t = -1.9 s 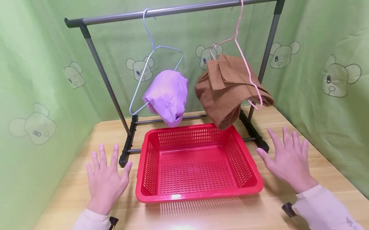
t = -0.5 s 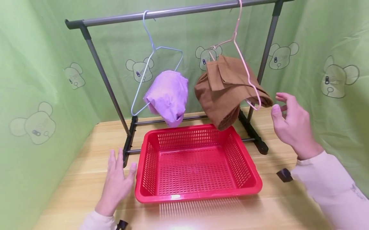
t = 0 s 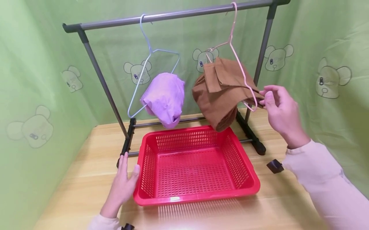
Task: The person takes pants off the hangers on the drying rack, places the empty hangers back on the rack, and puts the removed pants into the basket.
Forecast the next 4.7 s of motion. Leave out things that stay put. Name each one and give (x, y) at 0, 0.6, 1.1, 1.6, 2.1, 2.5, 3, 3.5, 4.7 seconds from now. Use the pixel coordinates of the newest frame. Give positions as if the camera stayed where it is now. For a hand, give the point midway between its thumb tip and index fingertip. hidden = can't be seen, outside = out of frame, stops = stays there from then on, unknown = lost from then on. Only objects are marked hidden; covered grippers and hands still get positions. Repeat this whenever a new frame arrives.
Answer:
pink wire hanger: (231, 43) (231, 43) (230, 43) (230, 43) (231, 44) (231, 43) (230, 43) (231, 43) (235, 36)
left hand: (142, 157) (148, 160) (151, 165) stops
right hand: (273, 90) (263, 84) (255, 85) (250, 81) (252, 80) (252, 81) (251, 81) (252, 80) (255, 77)

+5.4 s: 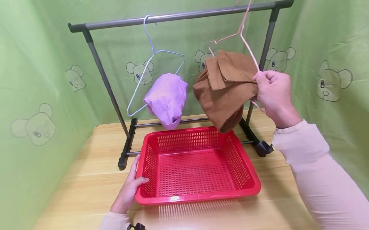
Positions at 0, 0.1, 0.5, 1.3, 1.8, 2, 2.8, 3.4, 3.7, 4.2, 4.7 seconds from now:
pink wire hanger: (241, 35) (241, 35) (242, 39) (241, 46) (239, 50) (239, 52) (238, 55) (237, 57) (236, 57) (235, 59) (235, 60)
brown folded pants: (227, 89) (227, 89) (228, 93) (228, 99) (226, 102) (227, 105) (227, 108) (226, 111) (226, 111) (226, 113) (225, 115)
right hand: (260, 78) (261, 78) (263, 82) (264, 87) (263, 91) (263, 93) (264, 96) (263, 99) (263, 100) (263, 101) (263, 103)

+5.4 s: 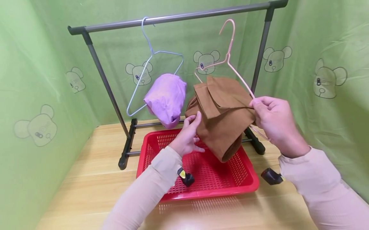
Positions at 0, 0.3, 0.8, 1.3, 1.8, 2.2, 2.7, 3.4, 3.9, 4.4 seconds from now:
pink wire hanger: (228, 63) (228, 63) (225, 64) (226, 64) (225, 64) (223, 64) (220, 67) (218, 68) (220, 65) (218, 64)
left hand: (207, 115) (209, 111) (217, 105) (217, 108) (218, 109) (217, 110) (222, 109) (225, 108) (218, 109) (216, 109)
right hand: (257, 104) (257, 105) (255, 107) (255, 108) (254, 109) (253, 109) (250, 110) stops

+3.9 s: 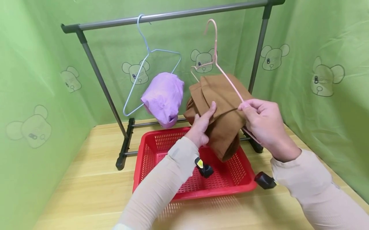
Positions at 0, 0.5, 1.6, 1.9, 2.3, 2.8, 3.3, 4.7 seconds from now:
pink wire hanger: (216, 63) (214, 62) (212, 67) (212, 69) (213, 70) (209, 72) (207, 75) (214, 73)
right hand: (247, 108) (246, 108) (243, 111) (243, 111) (243, 113) (240, 114) (236, 115) (244, 113)

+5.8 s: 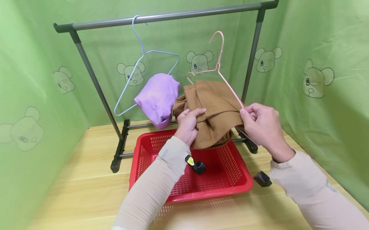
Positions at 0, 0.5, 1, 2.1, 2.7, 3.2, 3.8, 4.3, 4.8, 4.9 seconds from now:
pink wire hanger: (219, 72) (221, 72) (225, 73) (232, 70) (234, 69) (235, 66) (235, 63) (237, 61) (238, 59) (238, 58)
brown folded pants: (212, 113) (212, 112) (213, 112) (212, 113) (212, 116) (211, 120) (211, 126) (210, 130) (207, 132) (207, 133)
left hand: (210, 109) (209, 109) (208, 107) (205, 109) (205, 111) (204, 116) (205, 120) (203, 122) (202, 124) (201, 125)
right hand: (248, 112) (252, 112) (255, 112) (261, 109) (262, 108) (263, 106) (263, 103) (264, 102) stops

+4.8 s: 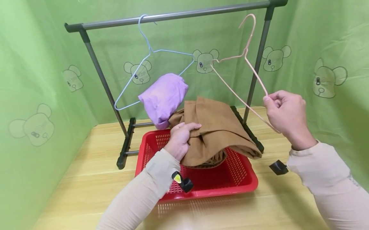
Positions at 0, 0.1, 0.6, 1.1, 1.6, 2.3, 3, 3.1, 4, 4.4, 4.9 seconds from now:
brown folded pants: (213, 132) (212, 132) (210, 135) (207, 138) (205, 142) (203, 146) (200, 150) (201, 151) (200, 157) (200, 158) (200, 160)
left hand: (207, 123) (206, 124) (204, 126) (200, 129) (200, 132) (198, 137) (195, 142) (195, 142) (195, 151) (196, 154) (192, 157)

